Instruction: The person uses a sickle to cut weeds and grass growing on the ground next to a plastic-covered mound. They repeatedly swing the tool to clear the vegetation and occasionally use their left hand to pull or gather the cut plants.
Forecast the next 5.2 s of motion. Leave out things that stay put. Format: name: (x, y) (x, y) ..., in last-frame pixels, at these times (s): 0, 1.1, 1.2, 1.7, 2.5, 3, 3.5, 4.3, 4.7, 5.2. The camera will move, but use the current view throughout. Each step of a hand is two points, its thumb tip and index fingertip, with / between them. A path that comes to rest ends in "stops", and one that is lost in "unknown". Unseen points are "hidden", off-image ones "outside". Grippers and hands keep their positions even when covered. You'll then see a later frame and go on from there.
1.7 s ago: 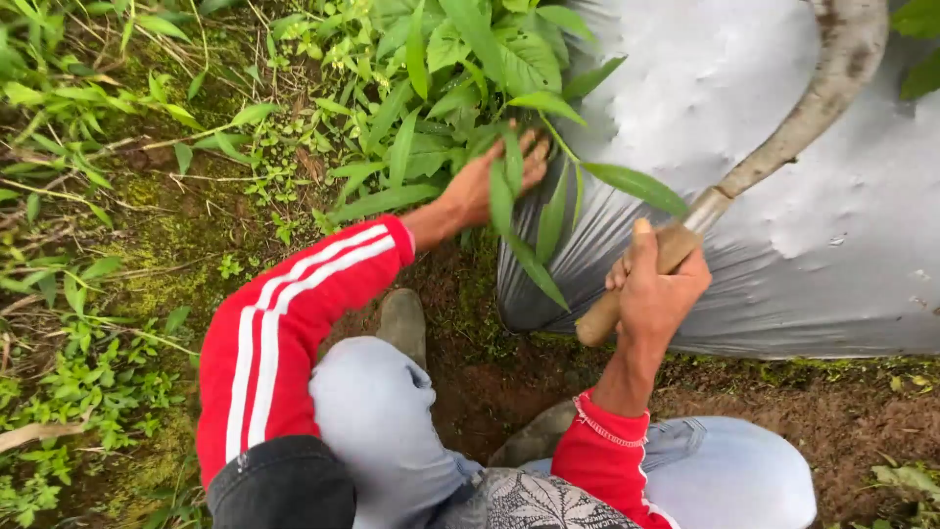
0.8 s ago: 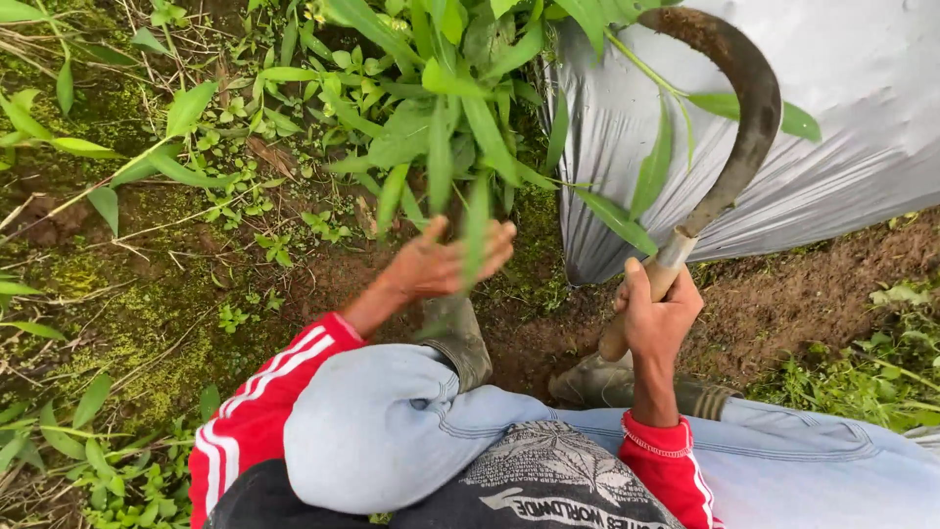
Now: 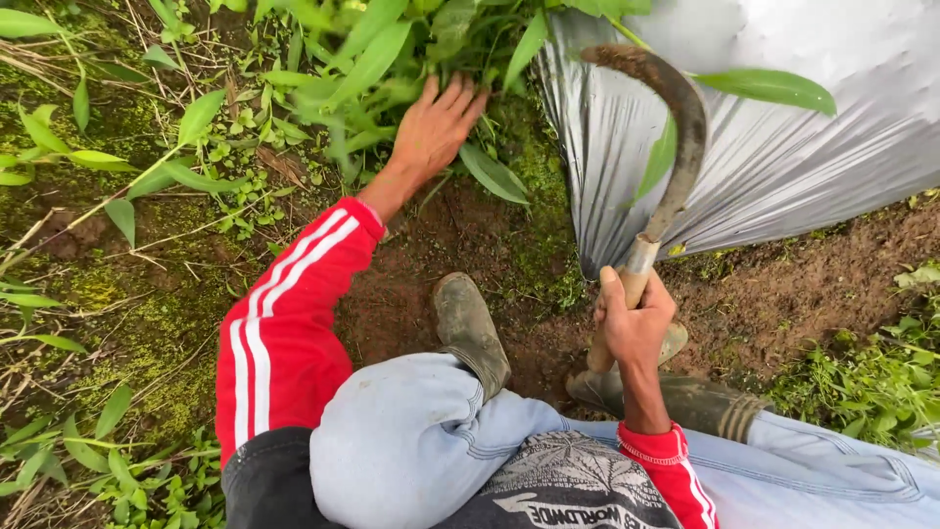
sickle with wooden handle: (661, 217) (565, 182) (565, 183) (567, 182) (554, 178) (548, 185) (568, 182) (563, 199) (573, 224) (585, 231)
bunch of long-leaved weeds: (397, 81) (406, 124) (407, 127) (399, 137) (389, 142) (392, 154) (389, 160) (377, 175) (363, 210) (392, 188)
left hand: (461, 120)/(489, 89) (468, 110)/(476, 98) (460, 108)/(470, 94) (456, 98)/(461, 102) (438, 105)/(432, 87) (477, 133)/(476, 119) (444, 144)/(445, 132) (451, 180)/(459, 167) (441, 239)/(466, 193) (483, 181)/(485, 165)
right hand: (606, 272)/(610, 287) (556, 220)/(553, 242) (555, 221)/(553, 242) (553, 223)/(551, 254) (532, 218)/(540, 245) (533, 222)/(537, 249) (535, 224)/(531, 245) (536, 239)/(533, 261) (554, 261)/(553, 285) (560, 266)/(560, 290)

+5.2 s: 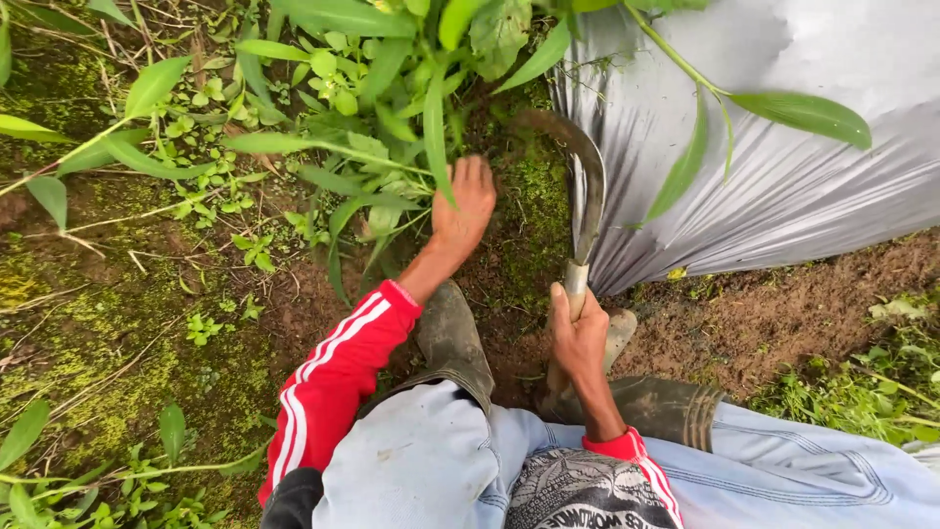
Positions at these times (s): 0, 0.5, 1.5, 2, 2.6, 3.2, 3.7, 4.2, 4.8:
sickle with wooden handle: (582, 253) (579, 256) (560, 265) (572, 257) (542, 236) (537, 243) (538, 242) (557, 207) (562, 207)
bunch of long-leaved weeds: (374, 184) (368, 192) (352, 201) (304, 192) (337, 199) (332, 184) (324, 201) (340, 175) (336, 180)
left hand: (474, 184)/(479, 168) (467, 184)/(471, 170) (433, 227)/(444, 213) (400, 193)/(412, 186) (430, 186)/(428, 166) (431, 180)/(426, 185) (428, 192)/(428, 198) (433, 145)/(437, 136) (442, 154)/(435, 155)
right hand: (552, 288)/(550, 314) (551, 290)/(550, 314) (556, 301)/(555, 322) (548, 297)/(548, 319) (530, 270)/(529, 293) (533, 280)/(529, 303) (529, 281)/(527, 304) (530, 246)/(526, 267) (529, 250)/(522, 269)

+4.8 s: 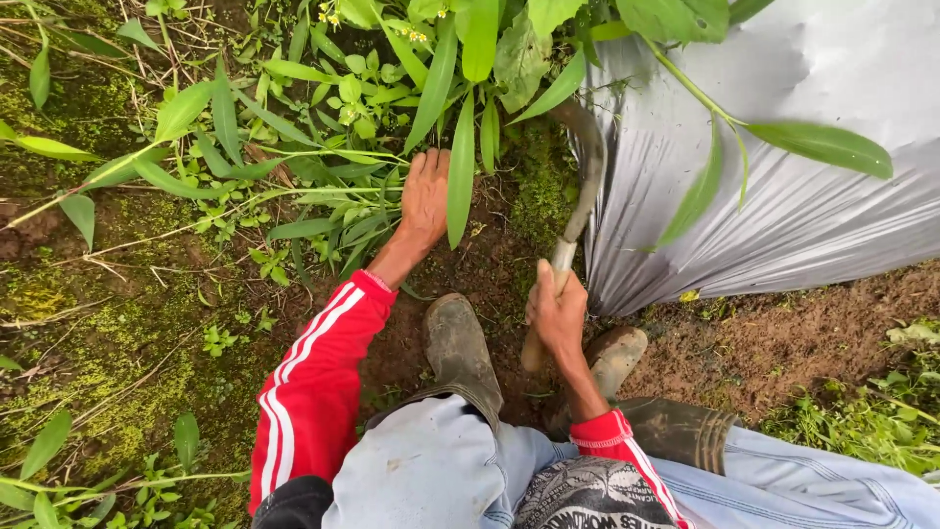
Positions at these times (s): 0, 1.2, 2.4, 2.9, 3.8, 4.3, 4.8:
sickle with wooden handle: (573, 231) (536, 246) (520, 235) (496, 243) (493, 229) (507, 226) (493, 209)
bunch of long-leaved weeds: (350, 198) (342, 227) (306, 258) (304, 257) (311, 237) (299, 238) (318, 247)
left hand: (455, 174)/(447, 176) (439, 223)/(450, 209) (394, 258)/(399, 238) (394, 262)/(404, 232) (405, 236)/(423, 203) (388, 231)/(389, 210) (394, 242)/(402, 223)
right hand: (539, 273)/(532, 291) (521, 275)/(518, 303) (508, 271)/(504, 305) (491, 273)/(490, 307) (484, 262)/(483, 297) (502, 269)/(485, 288) (485, 243)/(473, 270)

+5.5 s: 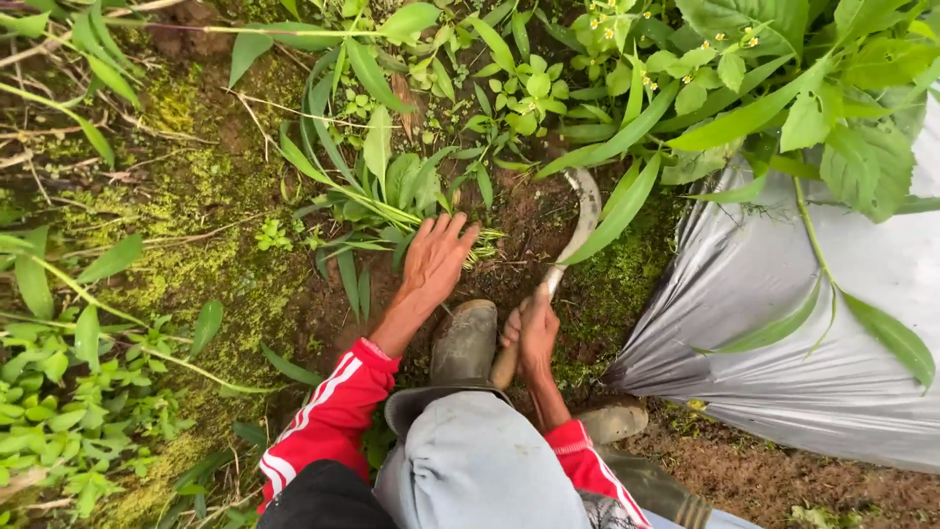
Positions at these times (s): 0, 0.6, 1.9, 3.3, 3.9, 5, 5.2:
sickle with wooden handle: (566, 257) (556, 246) (519, 269) (488, 275) (550, 282) (566, 225) (572, 213)
bunch of long-leaved weeds: (385, 210) (371, 232) (350, 234) (330, 228) (337, 219) (357, 214) (365, 223)
left hand: (454, 250)/(470, 233) (448, 263)/(453, 233) (431, 280)/(430, 248) (416, 265)/(455, 219) (434, 243)/(445, 238) (450, 211)/(467, 195) (452, 226)/(472, 198)
right hand: (547, 284)/(522, 306) (541, 272)/(517, 295) (518, 296)/(512, 327) (495, 310)/(505, 343) (545, 312)/(531, 342) (551, 254)/(530, 273) (556, 240)/(531, 260)

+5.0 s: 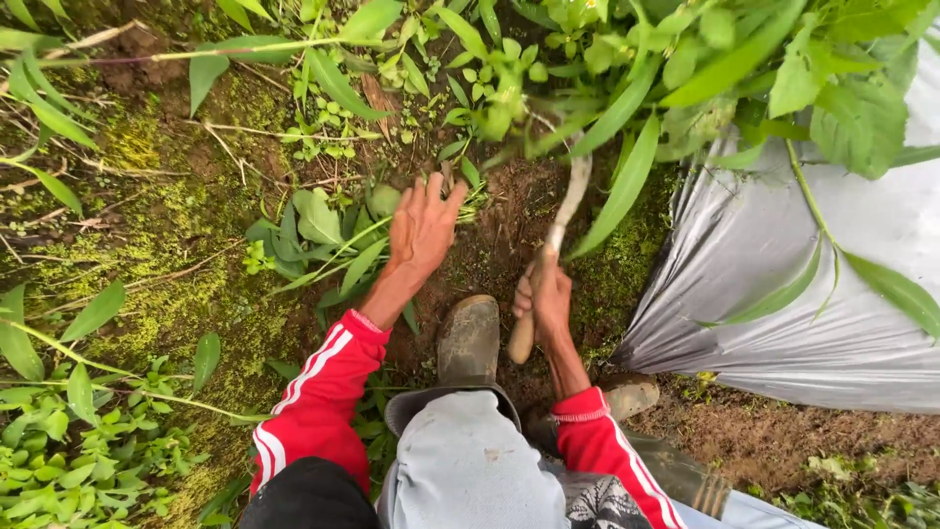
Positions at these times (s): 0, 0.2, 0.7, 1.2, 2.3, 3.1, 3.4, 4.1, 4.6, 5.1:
sickle with wooden handle: (562, 216) (567, 204) (572, 229) (564, 197) (558, 232) (549, 223) (546, 216) (521, 248) (564, 184) (546, 188)
left hand: (444, 214)/(459, 196) (447, 230)/(465, 200) (515, 130)/(523, 123) (486, 135)/(494, 122) (482, 131)/(485, 126) (464, 145)/(464, 143) (453, 141)/(457, 138) (412, 160)/(416, 169) (451, 155)/(471, 115) (429, 186)/(436, 184)
right hand: (550, 247)/(531, 268) (553, 233)/(531, 255) (551, 250)/(534, 273) (547, 234)/(528, 259) (543, 257)/(524, 283) (539, 256)/(523, 288) (536, 248)/(519, 281) (524, 272)/(519, 305) (549, 211)/(526, 238) (536, 213)/(516, 243)

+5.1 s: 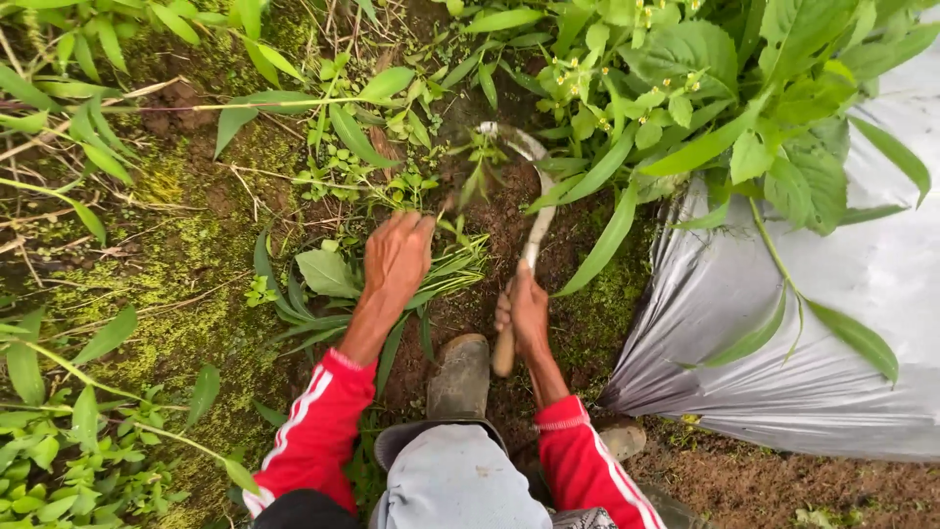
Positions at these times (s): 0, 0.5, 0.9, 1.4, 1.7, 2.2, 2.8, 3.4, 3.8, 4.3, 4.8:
sickle with wooden handle: (536, 235) (550, 222) (540, 218) (506, 254) (506, 281) (540, 258) (474, 280) (473, 283) (476, 256) (449, 274) (453, 250)
bunch of long-leaved weeds: (364, 282) (361, 290) (359, 291) (357, 272) (338, 276) (321, 351) (299, 364) (309, 378) (303, 387) (290, 401) (290, 401)
left hand: (426, 230)/(433, 229) (411, 278)/(418, 266) (464, 303)/(440, 253) (436, 261)/(470, 222) (435, 281)/(454, 218) (412, 334)/(402, 281) (402, 328)/(392, 279) (409, 343)/(382, 292) (392, 348)/(360, 304) (362, 324)/(305, 300) (280, 302)/(280, 291)
right hand: (526, 258)/(507, 285) (532, 251)/(513, 278) (529, 254)/(512, 280) (512, 281)/(500, 313) (513, 315)/(510, 343) (525, 294)/(516, 325) (475, 312)/(485, 347) (484, 326)/(489, 334) (475, 310)/(481, 315) (468, 319)/(476, 319) (463, 305)/(469, 310)

